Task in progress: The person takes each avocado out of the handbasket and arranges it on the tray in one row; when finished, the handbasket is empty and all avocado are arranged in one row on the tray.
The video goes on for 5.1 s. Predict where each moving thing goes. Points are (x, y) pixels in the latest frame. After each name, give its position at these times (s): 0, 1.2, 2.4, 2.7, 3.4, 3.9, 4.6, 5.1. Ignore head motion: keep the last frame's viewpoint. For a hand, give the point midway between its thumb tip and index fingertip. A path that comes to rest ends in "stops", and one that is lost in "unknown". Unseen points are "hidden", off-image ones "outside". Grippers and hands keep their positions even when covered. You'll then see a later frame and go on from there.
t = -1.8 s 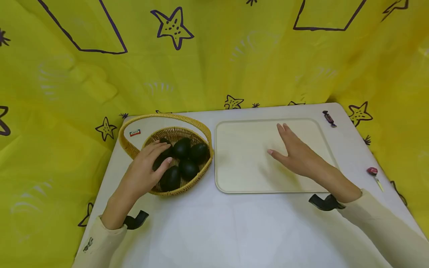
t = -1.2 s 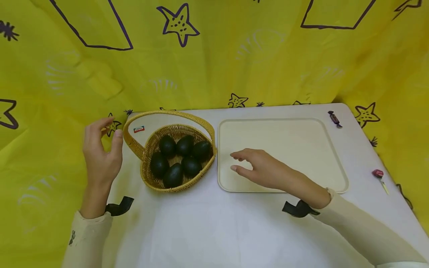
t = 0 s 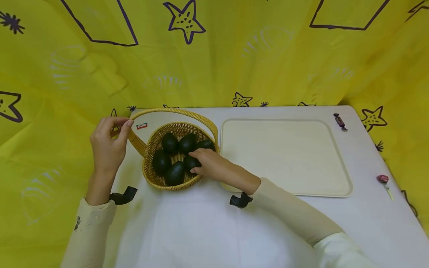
dark green avocado: (192, 165) (188, 165) (188, 161) (189, 155) (211, 172) (239, 149) (233, 144) (230, 146)
right hand: (192, 163) (196, 171) (190, 162) (192, 155) (217, 173) (244, 151) (235, 145) (232, 147)

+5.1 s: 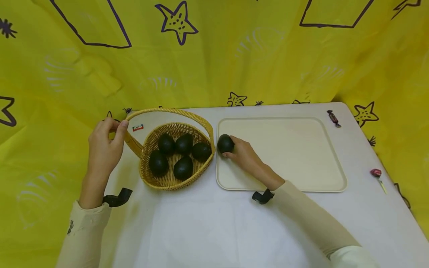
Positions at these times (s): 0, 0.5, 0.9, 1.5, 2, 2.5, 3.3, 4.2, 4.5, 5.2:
dark green avocado: (183, 168) (183, 168) (183, 168) (183, 168) (183, 168) (183, 168) (180, 168) (180, 164) (182, 161) (217, 172)
right hand: (228, 145) (229, 146) (230, 147) (229, 152) (199, 166) (182, 175) (186, 171) (184, 165) (184, 161) (223, 172)

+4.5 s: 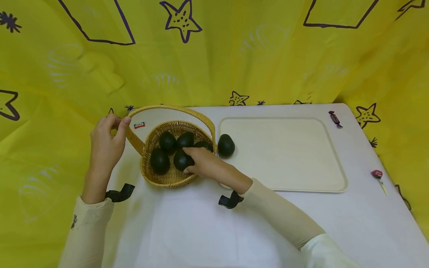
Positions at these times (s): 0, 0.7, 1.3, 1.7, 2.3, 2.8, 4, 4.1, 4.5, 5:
dark green avocado: (184, 159) (218, 170) (248, 146) (248, 145) (245, 145) stops
right hand: (186, 159) (225, 170) (253, 148) (253, 145) (249, 145) (248, 146) (240, 146) (236, 148) (212, 156) (184, 151)

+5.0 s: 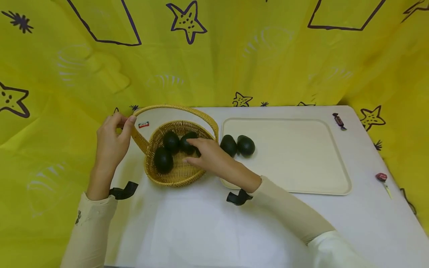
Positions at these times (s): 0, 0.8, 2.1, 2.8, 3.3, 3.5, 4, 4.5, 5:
dark green avocado: (188, 142) hidden (184, 141) (181, 144) (177, 150) (178, 151) (190, 156) (228, 149) (267, 136)
right hand: (187, 151) (186, 151) (189, 147) (183, 142) (179, 151) (182, 152) (196, 156) (235, 150) (273, 137)

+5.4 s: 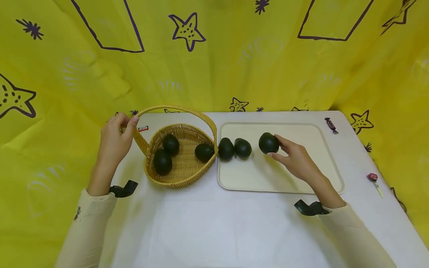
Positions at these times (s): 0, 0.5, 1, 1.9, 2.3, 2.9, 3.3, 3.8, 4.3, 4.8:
dark green avocado: (269, 144) (266, 148) (264, 150) (261, 148) stops
right hand: (275, 145) (272, 148) (269, 150) (266, 150) (268, 147) (223, 155) (187, 154) (173, 144) (173, 143) (173, 140)

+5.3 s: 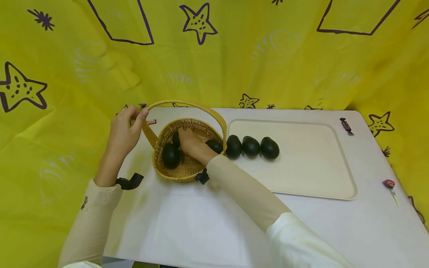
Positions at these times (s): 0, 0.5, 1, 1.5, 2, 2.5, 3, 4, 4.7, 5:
dark green avocado: (176, 139) (175, 139) (176, 137) (181, 135) (184, 140) (219, 156) (274, 146) (295, 147) (289, 147) (289, 148)
right hand: (181, 139) (180, 140) (181, 136) (185, 132) (189, 139) (228, 157) (281, 147) (301, 148) (295, 149) (294, 150)

